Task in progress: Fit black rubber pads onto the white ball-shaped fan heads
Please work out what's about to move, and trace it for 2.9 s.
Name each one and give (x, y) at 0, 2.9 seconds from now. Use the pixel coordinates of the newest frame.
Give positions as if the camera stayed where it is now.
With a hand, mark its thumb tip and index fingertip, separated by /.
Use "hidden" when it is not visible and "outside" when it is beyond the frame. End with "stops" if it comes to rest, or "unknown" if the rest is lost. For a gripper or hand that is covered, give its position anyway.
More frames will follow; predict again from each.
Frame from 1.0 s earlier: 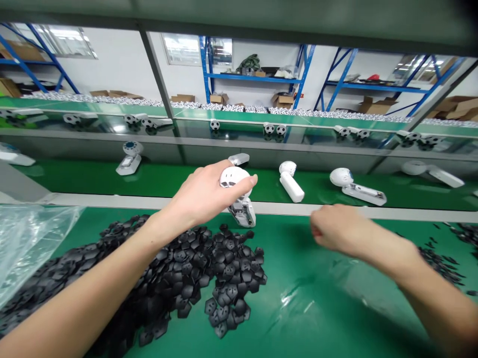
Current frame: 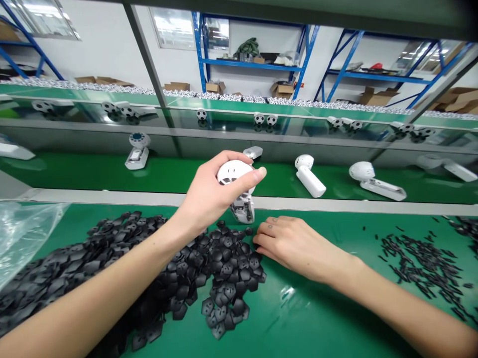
white ball-head handheld fan: (239, 189) (248, 197)
left hand: (269, 172)/(251, 169) (253, 149)/(246, 170)
right hand: (260, 248)/(263, 249) (278, 195)/(281, 198)

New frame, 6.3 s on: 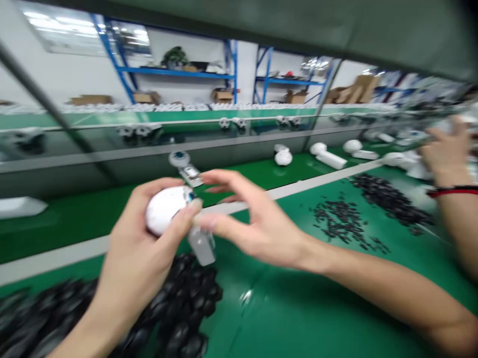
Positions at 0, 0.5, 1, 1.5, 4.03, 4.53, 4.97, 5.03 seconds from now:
white ball-head handheld fan: hidden (147, 215) (155, 219) (155, 220) hidden (164, 210) (156, 222) (156, 223)
right hand: (191, 225)/(197, 186) (211, 290)/(204, 287) (217, 286)/(210, 285) (214, 282)/(209, 284) unknown

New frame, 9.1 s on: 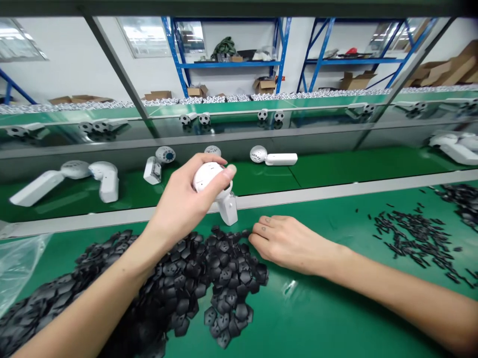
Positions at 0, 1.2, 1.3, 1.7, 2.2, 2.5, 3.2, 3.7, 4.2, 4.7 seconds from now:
white ball-head handheld fan: (217, 187) (234, 181) (242, 187) (243, 193) (241, 194) (240, 195) (246, 197) (250, 198) (254, 206) (255, 202)
black pentagonal rubber pad: hidden (271, 198) (271, 202) (259, 213) hidden hidden hidden (260, 224) (263, 232) (260, 225)
left hand: (236, 167)/(226, 170) (242, 184)/(240, 175) (246, 177)/(247, 175) (251, 180)/(252, 181) (281, 214)/(249, 187) (282, 225)/(249, 189) (291, 219)/(256, 192) (272, 194)/(260, 188) (258, 191)/(264, 198) (260, 186)/(265, 196)
right hand: (259, 239)/(261, 248) (266, 204)/(270, 196) (264, 212)/(272, 200) (260, 214)/(263, 222) (267, 218)/(251, 223) (273, 226)/(248, 230) (259, 257)/(237, 175) (251, 249)/(240, 174) (242, 257)/(237, 190) (252, 244)/(239, 189)

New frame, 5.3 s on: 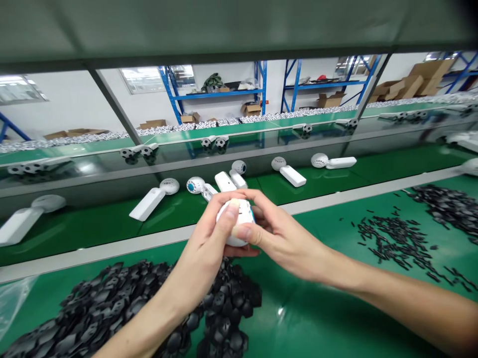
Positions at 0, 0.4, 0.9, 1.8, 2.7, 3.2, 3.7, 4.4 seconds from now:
white ball-head handheld fan: (234, 212) (231, 221) (201, 201) (195, 180) (220, 200) (216, 205) (215, 207) (222, 201)
black pentagonal rubber pad: (241, 241) (237, 238) (204, 211) hidden hidden hidden hidden hidden
black pentagonal rubber pad: hidden hidden hidden hidden (243, 229) (231, 240) hidden hidden
left hand: (240, 201)/(248, 201) (234, 200)/(249, 211) (202, 182)/(208, 191) (217, 203)/(194, 188) (233, 225)/(240, 217) (246, 234)/(236, 221) (243, 234)/(238, 227) (245, 223)/(234, 216)
right hand: (231, 225)/(226, 204) (234, 238)/(221, 203) (242, 235)/(238, 224) (243, 228)/(240, 232) (230, 239)/(241, 242) (235, 241)/(227, 250) (238, 234)/(236, 212) (237, 230)/(226, 214)

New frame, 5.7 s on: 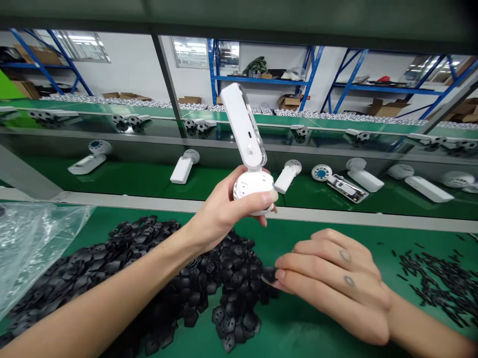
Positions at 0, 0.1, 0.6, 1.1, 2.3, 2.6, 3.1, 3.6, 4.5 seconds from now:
white ball-head handheld fan: (251, 159) (260, 160) (265, 176) (256, 174) (324, 222) (308, 207) (241, 169) (251, 171) (261, 227)
black pentagonal rubber pad: (270, 274) (274, 272) (295, 218) (304, 203) hidden hidden (232, 181) hidden hidden
black pentagonal rubber pad: hidden hidden hidden hidden hidden hidden hidden (274, 257) (291, 249)
left hand: (280, 193)/(272, 178) (287, 205)/(277, 182) (278, 188)/(278, 189) (286, 207)/(276, 195) (340, 255)/(312, 240) (321, 239)/(301, 234) (226, 152)/(261, 181) (272, 175)/(256, 187) (267, 232)/(259, 221)
right hand: (288, 282)/(276, 284) (289, 277)/(279, 283) (292, 219)/(298, 220) (302, 216)/(300, 216) unknown

